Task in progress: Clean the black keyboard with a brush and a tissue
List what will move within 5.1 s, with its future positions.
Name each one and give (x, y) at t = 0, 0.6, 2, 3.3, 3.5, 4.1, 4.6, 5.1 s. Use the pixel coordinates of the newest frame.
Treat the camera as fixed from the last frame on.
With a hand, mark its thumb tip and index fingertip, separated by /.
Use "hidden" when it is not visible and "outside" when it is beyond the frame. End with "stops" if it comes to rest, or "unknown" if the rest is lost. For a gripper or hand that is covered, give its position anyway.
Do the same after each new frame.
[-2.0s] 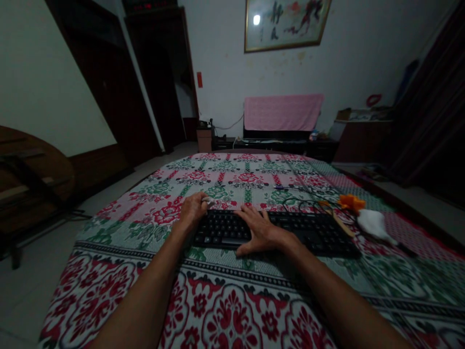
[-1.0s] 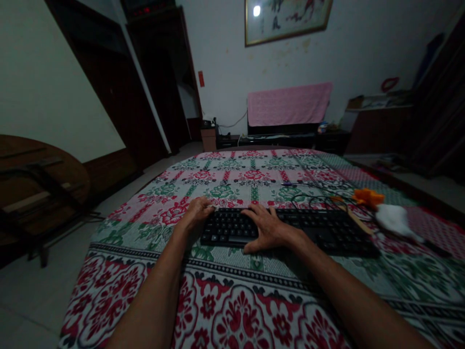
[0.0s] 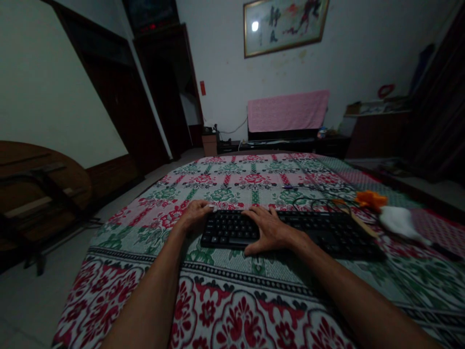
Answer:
white tissue: (210, 207) (214, 204) (216, 207) (220, 209) (216, 206) (223, 207) stops
left hand: (213, 209)/(212, 213) (217, 208)/(217, 207) (218, 209)/(218, 207) (220, 210)/(221, 210) (219, 207)/(219, 208) (224, 208)/(224, 208) (224, 211)/(226, 211) (225, 212)/(226, 212)

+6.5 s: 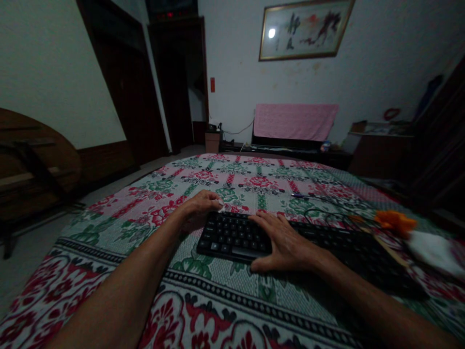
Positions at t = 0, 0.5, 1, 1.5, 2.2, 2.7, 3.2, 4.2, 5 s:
white tissue: (220, 206) (219, 210) (218, 210) (214, 208) (218, 215) (225, 213) (227, 211) (227, 210) (231, 209)
left hand: (223, 208)/(221, 207) (218, 212)/(219, 209) (216, 212)/(219, 212) (212, 213)/(211, 212) (218, 219)/(220, 218) (225, 215)/(226, 213) (229, 213)/(229, 212) (228, 211)/(227, 211) (234, 211)/(231, 210)
right hand: (255, 272)/(249, 219) (255, 271)/(249, 219) (265, 274)/(256, 219) stops

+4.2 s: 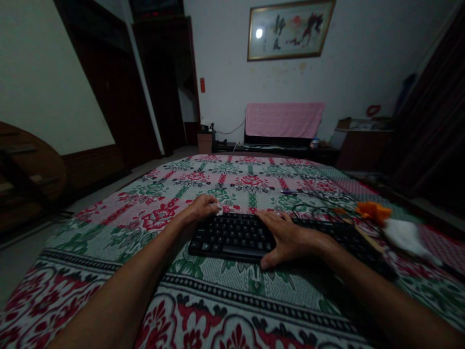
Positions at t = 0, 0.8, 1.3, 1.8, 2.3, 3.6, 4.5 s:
white tissue: (219, 210) (222, 209) (223, 209) (221, 214) (228, 213) (229, 208) (234, 213)
left hand: (220, 211)/(219, 211) (225, 210)/(222, 210) (224, 210)/(223, 210) (224, 217)/(222, 216) (227, 215)/(227, 215) (231, 208)/(230, 211) (232, 212)/(233, 213)

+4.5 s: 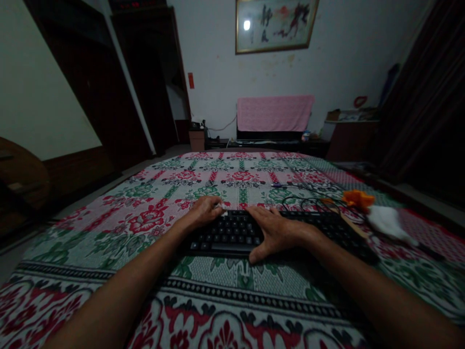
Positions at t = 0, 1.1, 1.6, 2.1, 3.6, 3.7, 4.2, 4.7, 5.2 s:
white tissue: (224, 209) (226, 209) (224, 209) (222, 212) (222, 215) (224, 220) (220, 214) (222, 217) (220, 219)
left hand: (222, 209)/(223, 210) (226, 209)/(228, 209) (222, 209)/(223, 208) (222, 213)/(221, 211) (221, 214)/(221, 212) (223, 219)/(223, 219) (218, 213)/(219, 212) (219, 215)/(221, 212) (218, 220)/(222, 217)
right hand: (254, 264)/(245, 210) (253, 265)/(244, 211) (255, 266)/(244, 211) (231, 257)/(236, 210) (233, 260)/(237, 210) stops

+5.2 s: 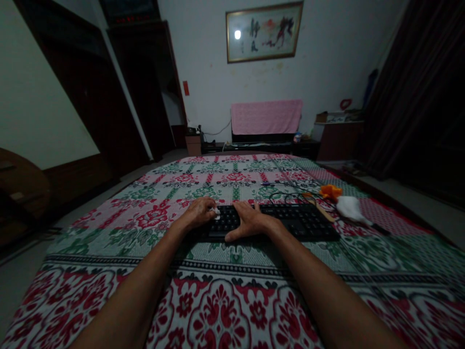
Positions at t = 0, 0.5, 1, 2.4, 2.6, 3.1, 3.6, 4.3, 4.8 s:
white tissue: (216, 213) (211, 206) (211, 213) (210, 215) (203, 212) (202, 215) (196, 214) (194, 215) (191, 217)
left hand: (214, 214)/(217, 211) (212, 204)/(212, 205) (211, 213)/(211, 215) (209, 214)/(210, 215) (202, 210)/(203, 212) (204, 215)/(204, 216) (198, 217)/(200, 216) (196, 217)/(198, 218) (191, 219)/(196, 217)

